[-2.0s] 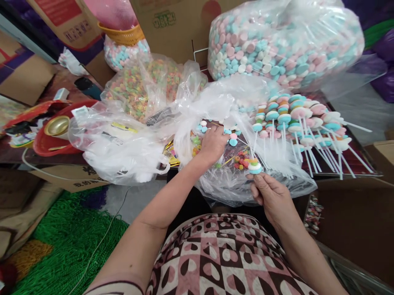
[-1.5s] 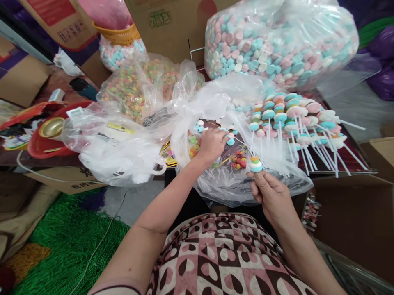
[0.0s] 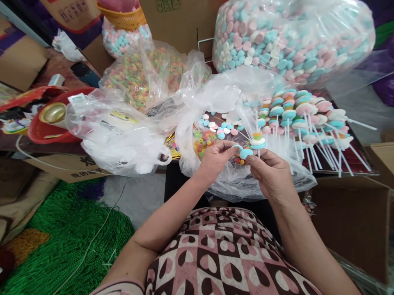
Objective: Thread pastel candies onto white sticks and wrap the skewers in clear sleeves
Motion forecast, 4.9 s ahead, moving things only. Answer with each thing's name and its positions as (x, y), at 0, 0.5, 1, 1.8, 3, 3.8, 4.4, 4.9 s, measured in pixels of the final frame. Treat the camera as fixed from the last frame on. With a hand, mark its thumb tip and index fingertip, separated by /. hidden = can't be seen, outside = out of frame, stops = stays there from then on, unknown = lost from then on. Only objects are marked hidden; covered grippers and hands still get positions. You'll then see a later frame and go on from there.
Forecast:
pastel candy skewer with blue base: (258, 142) (254, 142) (247, 167) (248, 167) (254, 164) (240, 169) (250, 161) (261, 160)
blue macaron candy: (246, 152) (237, 150) (233, 144) (238, 151) (252, 153) (236, 160) (247, 153) (260, 151)
green gummy ring: hidden hidden hidden hidden hidden (227, 143) (246, 148) (260, 146)
left hand: (243, 146)/(240, 147) (243, 148)/(239, 147) (235, 143)/(231, 140) (240, 153)/(242, 149) (213, 149)/(213, 153) (230, 143)/(224, 142) (230, 140)/(234, 139) (222, 137)/(224, 136)
right hand: (246, 154)/(248, 155) (251, 153)/(247, 156) (248, 178)/(241, 180) (249, 176)/(244, 182) (251, 171)/(246, 175) (241, 177)/(235, 182) (248, 169)/(243, 174) (258, 168)/(253, 175)

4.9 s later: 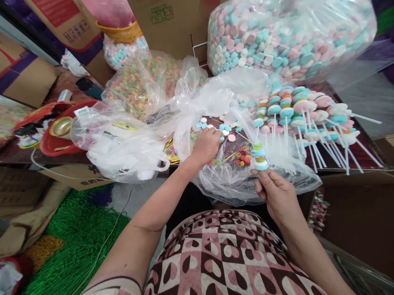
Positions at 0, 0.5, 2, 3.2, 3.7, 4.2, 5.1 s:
pastel candy skewer with blue base: (260, 161) (265, 161) (248, 166) (250, 155) (335, 91) (315, 96) (315, 96)
blue macaron candy: (259, 152) (262, 152) (244, 160) (245, 151) hidden hidden hidden
pink and blue macaron candy: hidden hidden (232, 142) (240, 140) (326, 65) hidden hidden
green gummy ring: (258, 147) (262, 147) (241, 155) (243, 146) hidden hidden hidden
left hand: (221, 139)/(223, 138) (232, 136)/(228, 137) (236, 140)/(233, 140) (240, 141)/(237, 134) (231, 142)/(230, 135) (219, 146)/(222, 140) (226, 152)/(233, 146)
right hand: (257, 170)/(253, 177) (262, 170)/(256, 177) (251, 177)/(243, 181) (250, 166)/(244, 175) (317, 127)/(314, 144) unknown

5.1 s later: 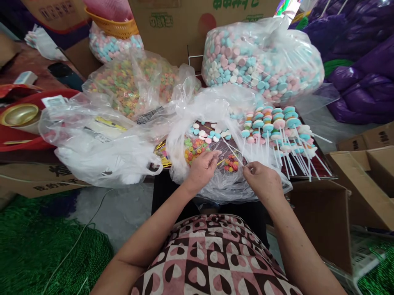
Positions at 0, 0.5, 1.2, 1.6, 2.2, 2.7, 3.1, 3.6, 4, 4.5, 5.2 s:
white skewer stick: (234, 153) (245, 165) (246, 165) (235, 168) (250, 175) (264, 169) (257, 172) (241, 167) (246, 167) (241, 165) (247, 162)
pink and white macaron candy: hidden hidden hidden hidden hidden hidden hidden hidden hidden (202, 134) (227, 154)
left hand: (218, 158)/(224, 153) (234, 168)/(232, 166) (239, 170)/(236, 175) (236, 164)/(236, 168) (236, 162)/(239, 164) (237, 165)/(242, 162) (235, 162)/(242, 165) (231, 155)/(232, 158) (209, 141)/(206, 142) (202, 135)/(200, 136) (229, 152)/(223, 153)
right hand: (246, 167)/(245, 170) (262, 165)/(254, 166) (239, 167)/(232, 170) (230, 173)/(224, 173) (265, 160)/(267, 158) (273, 167)/(279, 165) (267, 172)/(270, 168) (239, 177)/(233, 178) (243, 172)/(236, 174) (238, 173)/(232, 174) (241, 163)/(236, 169)

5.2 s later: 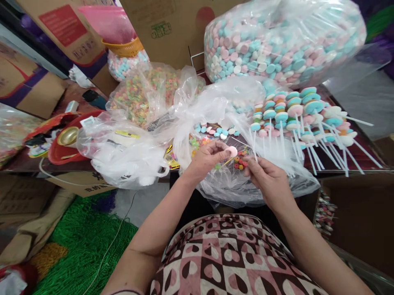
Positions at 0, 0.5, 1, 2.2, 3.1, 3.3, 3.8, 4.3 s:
white skewer stick: (256, 158) (261, 158) (252, 161) (240, 178) (248, 180) (247, 166) (248, 172) (230, 177)
pink and white macaron candy: (232, 152) (242, 158) (236, 158) (224, 158) (243, 168) (248, 168) (247, 168) (230, 175)
left hand: (232, 150)/(228, 151) (238, 159)/(231, 160) (236, 158)/(232, 160) (228, 158)/(225, 155) (246, 168)/(248, 166) (252, 174)/(257, 170) (211, 161)/(212, 162) (216, 151)/(216, 151)
right hand: (248, 161)/(244, 167) (244, 157)/(246, 158) (241, 164)/(237, 164) (243, 189)/(232, 184) (246, 184)/(245, 193) (246, 175)/(251, 189) (244, 178)/(240, 180) (229, 183)/(224, 187)

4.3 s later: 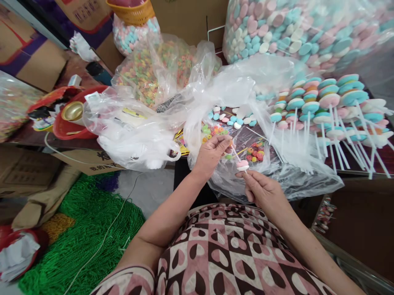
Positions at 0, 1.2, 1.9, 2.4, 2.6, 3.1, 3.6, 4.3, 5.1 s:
white skewer stick: (243, 167) (253, 165) (245, 169) (262, 161) (260, 162) (262, 161) (264, 161) (272, 148) (267, 149)
pink and white macaron candy: (243, 165) (252, 163) (244, 167) (262, 161) (260, 162) (262, 161) (264, 161) (271, 142) (267, 145)
blue and white macaron candy: hidden hidden hidden hidden hidden hidden (236, 119) (259, 149) (247, 147)
orange gummy ring: (230, 142) (251, 158) (242, 163) (261, 157) (259, 158) (261, 157) (263, 157) (270, 137) (266, 140)
yellow gummy ring: hidden hidden (233, 144) (261, 153) (259, 155) (261, 153) (262, 153) (269, 133) (265, 137)
left hand: (232, 138)/(231, 139) (220, 150)/(219, 150) (239, 144)/(231, 145) (244, 136)/(247, 137) (237, 125)/(238, 123) (236, 122)/(235, 120) (238, 122)/(237, 120) (259, 147)/(255, 148) (250, 147)/(248, 145)
right hand: (242, 173)/(234, 177) (251, 170)/(243, 174) (244, 173)/(237, 179) (257, 166)/(250, 172) (258, 167)/(250, 172) (259, 166)/(250, 172) (262, 165)/(253, 171) (255, 152)/(253, 149) (260, 156)/(253, 160)

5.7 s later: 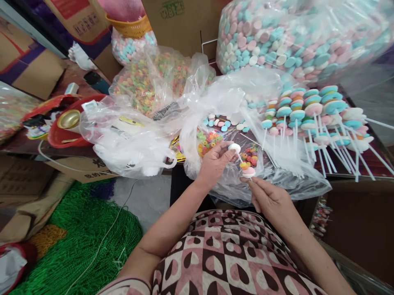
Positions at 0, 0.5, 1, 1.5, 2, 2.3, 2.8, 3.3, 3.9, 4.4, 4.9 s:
white skewer stick: (249, 175) (256, 176) (247, 171) (257, 168) (256, 168) (256, 168) (250, 170) (241, 173) (243, 171) (245, 172) (258, 167)
pink and white macaron candy: (249, 172) (254, 172) (246, 167) (257, 166) (256, 166) (256, 167) (249, 169) (240, 172) (242, 171) (244, 171) (258, 166)
blue and white macaron candy: (235, 148) (240, 156) (238, 157) (252, 154) (251, 155) (251, 156) (243, 158) (233, 161) (234, 161) (238, 161) (255, 156)
orange gummy ring: hidden hidden hidden hidden hidden hidden hidden (218, 144) (226, 149) (234, 153) (254, 150)
left hand: (236, 149)/(234, 144) (240, 160)/(246, 154) (238, 162)/(244, 156) (214, 143)/(214, 144) (212, 147)/(214, 149) (215, 151)/(215, 151) (214, 153)/(219, 153) (221, 146)/(219, 139) (229, 149)/(227, 142) (234, 156)/(240, 149) (224, 129)/(229, 126)
right hand: (247, 181)/(240, 185) (253, 180)/(245, 185) (249, 176)/(245, 179) (258, 172)/(253, 175) (256, 173)/(251, 175) (256, 174)/(251, 176) (251, 175)/(245, 178) (244, 178)/(238, 180) (245, 178)/(240, 180) (246, 175)/(241, 180) (258, 170)/(253, 178)

